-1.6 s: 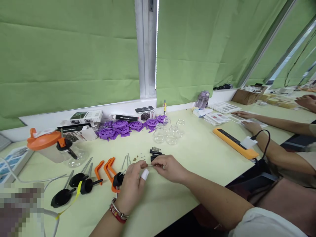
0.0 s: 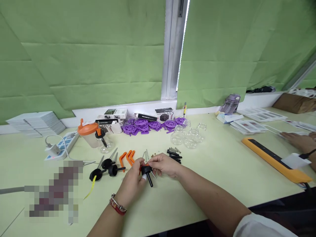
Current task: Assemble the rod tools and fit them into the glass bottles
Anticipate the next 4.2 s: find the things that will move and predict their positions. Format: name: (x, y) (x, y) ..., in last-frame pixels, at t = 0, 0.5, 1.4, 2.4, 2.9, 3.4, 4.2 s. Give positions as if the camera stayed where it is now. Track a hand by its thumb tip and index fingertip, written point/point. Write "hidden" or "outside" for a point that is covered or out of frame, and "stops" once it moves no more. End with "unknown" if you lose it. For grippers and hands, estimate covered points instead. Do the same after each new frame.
black round cap with metal rod: (146, 170) (147, 173) (134, 161) (162, 144) (159, 147) (120, 162) (95, 172)
orange L-shaped handle: (143, 177) (141, 173) (132, 181) (132, 161) stops
left hand: (143, 175)/(145, 162) (143, 179)/(148, 161) (139, 166)/(136, 157) (124, 148)/(128, 147) (128, 151)/(131, 151) (126, 160)/(129, 157) (90, 171)/(99, 164)
right hand: (147, 166)/(147, 167) (149, 169)/(148, 168) (144, 162)/(144, 164) (164, 144)/(163, 142) (161, 147)/(159, 144) (149, 172)/(143, 160) (151, 167)/(144, 162)

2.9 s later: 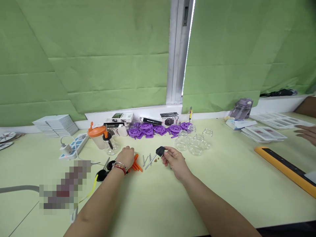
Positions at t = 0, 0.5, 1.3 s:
black round cap with metal rod: (160, 151) (124, 163) (101, 172)
left hand: (132, 154)/(135, 154) (128, 163)/(132, 160) (96, 171)/(105, 164)
right hand: (163, 152)/(162, 148) (150, 176)/(144, 164) (152, 172)/(146, 166)

